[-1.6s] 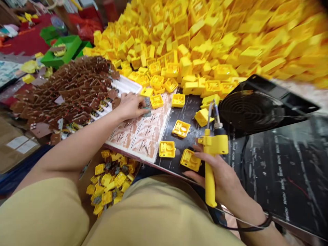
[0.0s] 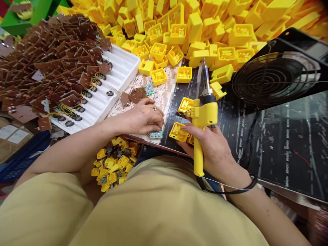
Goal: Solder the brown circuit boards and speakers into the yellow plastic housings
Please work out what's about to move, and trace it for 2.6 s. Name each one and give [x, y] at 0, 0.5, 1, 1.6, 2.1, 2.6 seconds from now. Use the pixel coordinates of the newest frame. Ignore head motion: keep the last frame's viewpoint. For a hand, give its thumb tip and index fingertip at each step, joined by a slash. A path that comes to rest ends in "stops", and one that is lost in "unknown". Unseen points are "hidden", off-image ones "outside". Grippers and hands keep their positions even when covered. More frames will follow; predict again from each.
yellow soldering gun: [203, 116] hidden hidden [213, 153] [235, 154] [257, 147]
yellow plastic housing: [192, 138] [202, 137] stops
left hand: [161, 129]/[159, 131] [167, 127]/[166, 130] [170, 123]/[168, 124] [172, 123]/[170, 124] [174, 122]/[170, 124] [175, 122]/[177, 114]

